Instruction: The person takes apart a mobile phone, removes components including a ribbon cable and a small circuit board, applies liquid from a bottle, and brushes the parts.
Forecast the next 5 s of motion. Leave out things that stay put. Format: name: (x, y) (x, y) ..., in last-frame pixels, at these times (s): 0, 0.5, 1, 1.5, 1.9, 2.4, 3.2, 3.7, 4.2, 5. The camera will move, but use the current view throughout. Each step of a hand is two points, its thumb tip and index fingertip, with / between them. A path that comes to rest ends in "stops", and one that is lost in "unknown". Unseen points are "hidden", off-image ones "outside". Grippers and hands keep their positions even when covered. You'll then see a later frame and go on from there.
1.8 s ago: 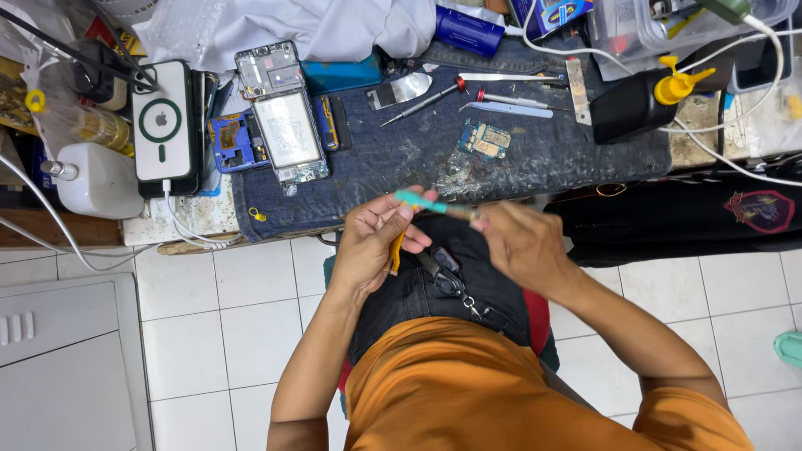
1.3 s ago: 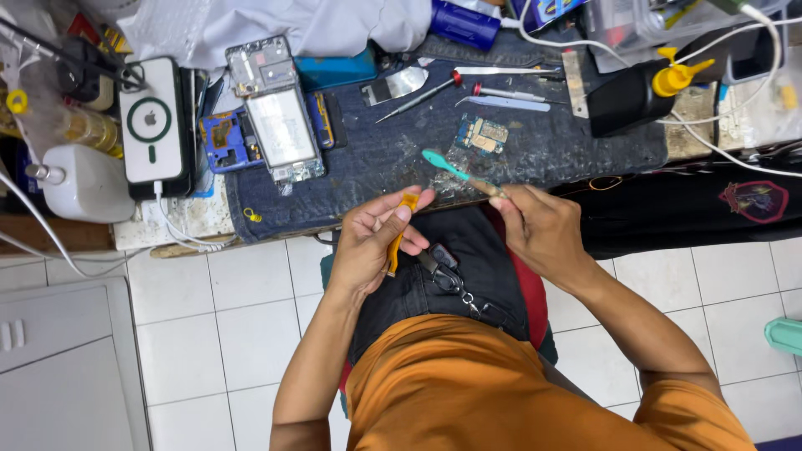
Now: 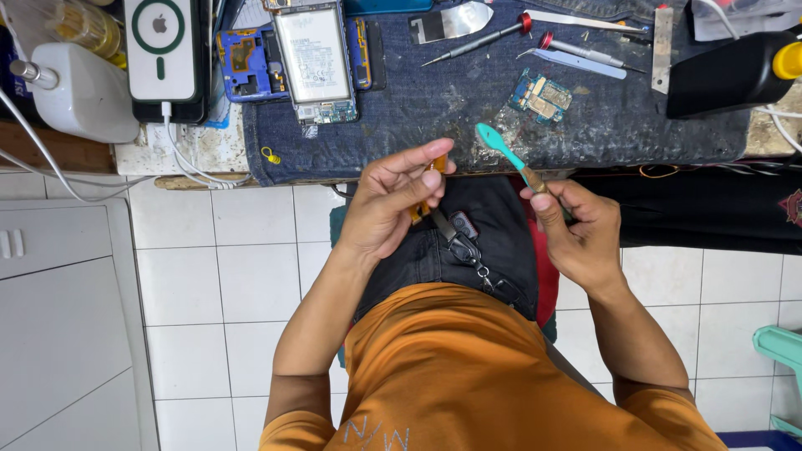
teal toothbrush: (528, 174) (504, 191) (519, 165) (500, 194) (555, 141) (627, 100) (611, 35) (592, 40) (550, 45) (563, 54)
orange ribbon cable: (429, 188) (422, 177) (425, 174) (426, 179) (416, 113) (410, 60) (418, 73) stops
small blue circuit board: (541, 96) (541, 96) (541, 96) (541, 96) (541, 96) (541, 96) (516, 108) (484, 115) (472, 112) (477, 103)
left hand: (434, 178)/(446, 147) (445, 184)/(444, 150) (446, 184)/(443, 149) (448, 172)/(475, 161) (411, 116)/(424, 82) (396, 54)/(384, 3) (478, 135)/(474, 77) (465, 145)/(464, 84) (470, 144)/(464, 93) (473, 135)/(470, 99)
right hand: (534, 195)/(528, 193) (533, 199)/(538, 190) (539, 194)/(539, 186) (523, 206)/(525, 194) (558, 168)/(558, 185) (578, 145)/(603, 162) (538, 106)/(577, 96) (518, 109)/(556, 96) (489, 116)/(526, 106) (490, 108)/(520, 102)

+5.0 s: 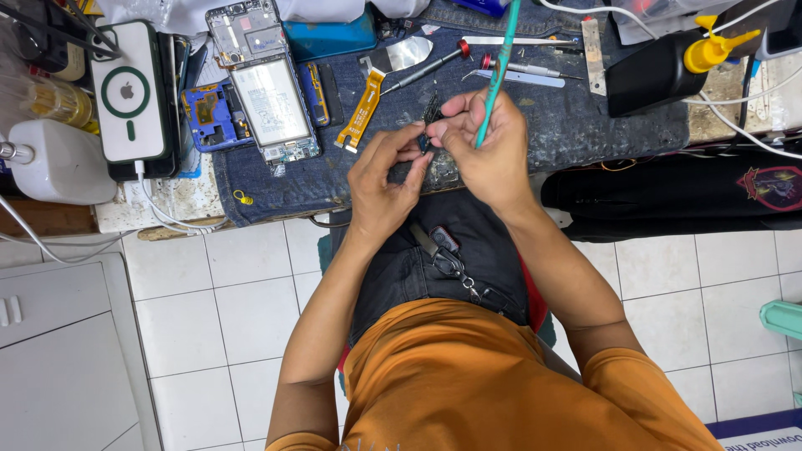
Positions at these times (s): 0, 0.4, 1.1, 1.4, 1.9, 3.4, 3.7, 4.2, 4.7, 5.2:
teal toothbrush: (499, 73) (498, 75) (497, 81) (499, 77) (500, 76) (522, 73) (520, 83) (531, 78) (480, 216) (515, 81)
small blue circuit board: (429, 125) (425, 121) (426, 119) (425, 120) (429, 122) (432, 133) (432, 135) (437, 133) (422, 147) (426, 150)
left hand: (428, 155)/(418, 123) (427, 155)/(410, 120) (426, 156)/(405, 122) (425, 157)/(404, 122) (426, 158)/(407, 124) (411, 150)/(405, 116) (408, 144)/(406, 115) (411, 148)/(406, 116) (387, 139)/(391, 115) (411, 156)/(404, 125)
right hand: (442, 128)/(466, 120) (441, 132)/(468, 129) (444, 142)/(468, 141) (445, 135)/(466, 130) (447, 130)/(472, 128) (456, 126)/(489, 126) (455, 133)/(491, 140) (460, 128)/(497, 136) (440, 172)/(480, 198) (448, 143)/(488, 147)

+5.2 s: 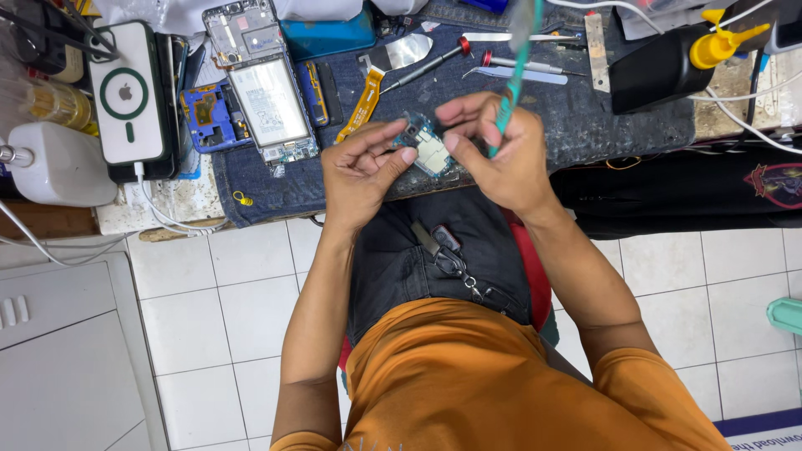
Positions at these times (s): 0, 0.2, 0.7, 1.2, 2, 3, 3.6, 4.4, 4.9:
teal toothbrush: (516, 78) (493, 68) (503, 66) (509, 67) (510, 73) (510, 74) (511, 74) (487, 87) (478, 70)
left hand: (411, 154)/(404, 122) (414, 155)/(408, 125) (412, 149)/(406, 127) (412, 150)/(409, 130) (410, 147)/(410, 133) (409, 144)/(410, 134) (410, 143)/(410, 130) stops
right hand: (448, 140)/(489, 144) (439, 134)/(479, 131) (441, 130)/(482, 126) (443, 131)/(485, 127) (443, 131)/(486, 129) (444, 130)/(485, 135) (444, 129)/(484, 130) (436, 131)/(474, 147) (429, 123)/(464, 133)

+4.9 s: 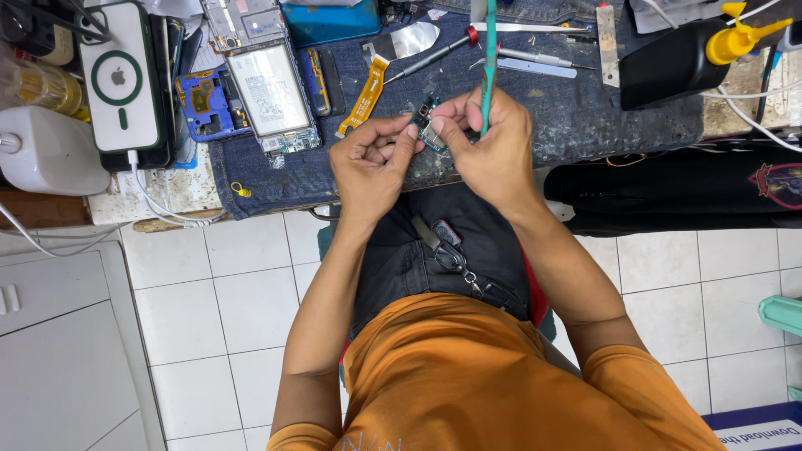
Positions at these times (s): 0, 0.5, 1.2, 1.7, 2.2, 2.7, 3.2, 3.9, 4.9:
teal toothbrush: (489, 63) (494, 66) (469, 56) (479, 55) (486, 61) (534, 52) (406, 38) (510, 62) (510, 66)
small blue circuit board: (427, 127) (429, 124) (427, 122) (427, 119) (426, 118) (399, 122) (329, 133) (434, 145) (437, 149)
tiny black phone component: hidden hidden hidden hidden hidden (451, 103) (385, 106) stops
left hand: (412, 131)/(409, 119) (414, 128)/(410, 113) (415, 126)/(413, 110) (415, 125)/(413, 109) (413, 123)/(409, 108) (361, 131)/(353, 117) (300, 144)/(291, 133) (413, 144)/(410, 133) (415, 146)/(412, 138)
right hand: (437, 117)/(472, 128) (440, 116)/(474, 128) (436, 118)/(466, 112) (434, 121)/(467, 108) (434, 127)/(470, 115) (457, 106)/(496, 92) (397, 97)/(419, 83) (445, 132)/(486, 118) (441, 136)/(477, 122)

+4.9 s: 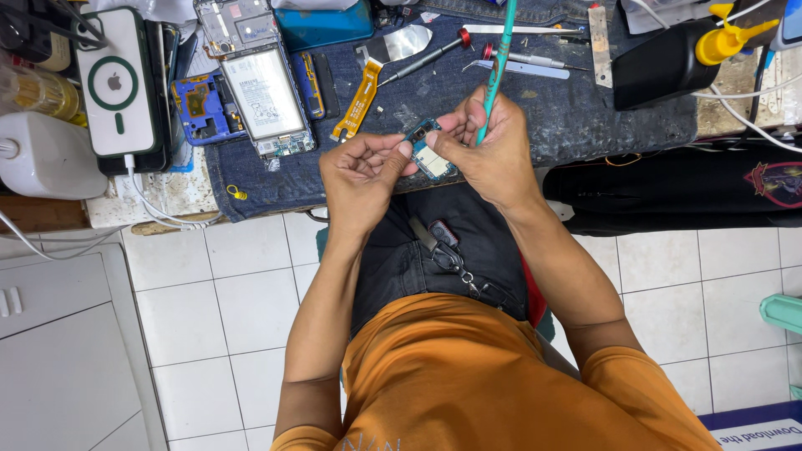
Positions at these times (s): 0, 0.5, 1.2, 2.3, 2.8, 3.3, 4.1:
teal toothbrush: (499, 68) (501, 70) (504, 65) (502, 87) (505, 89) (513, 83) (479, 93)
small blue circuit board: (429, 150) (427, 152) (425, 147) (445, 141) (442, 146) (450, 146) (451, 169)
left hand: (407, 148)/(404, 140) (405, 147)/(401, 140) (401, 154)/(401, 128) (425, 144)/(416, 137) (429, 153)/(421, 150) (428, 150)/(416, 153) (446, 201)/(441, 136)
right hand: (432, 138)/(468, 123) (431, 139)/(470, 128) (435, 125)/(472, 115) (465, 127)/(488, 133) (460, 133)/(495, 137) (462, 126)/(495, 136) (462, 127)/(459, 137)

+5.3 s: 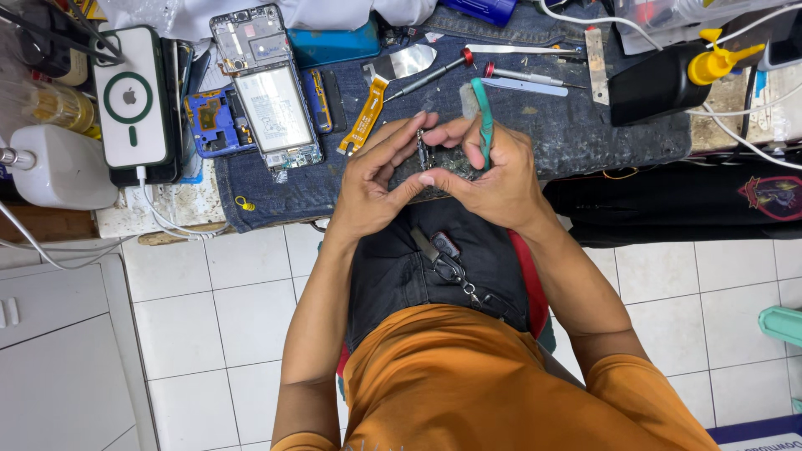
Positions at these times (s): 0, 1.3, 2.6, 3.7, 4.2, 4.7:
teal toothbrush: (485, 118) (494, 74) (547, 76) (490, 95) (500, 105) (500, 105)
small blue circuit board: (422, 153) (431, 153) (414, 155) (405, 145) (405, 142) (392, 144)
small square camera module: hidden hidden hidden (410, 140) (463, 144) (436, 137)
left hand: (434, 180)/(425, 115) (433, 181)/(433, 122) (394, 169)/(410, 109) (395, 138)/(417, 106) (408, 141)/(402, 102) (388, 139)/(377, 98)
right hand: (424, 176)/(479, 163) (440, 144)/(478, 136) (462, 140)/(512, 125) (494, 108)/(511, 97) (460, 150)/(463, 127) (451, 135)/(449, 124)

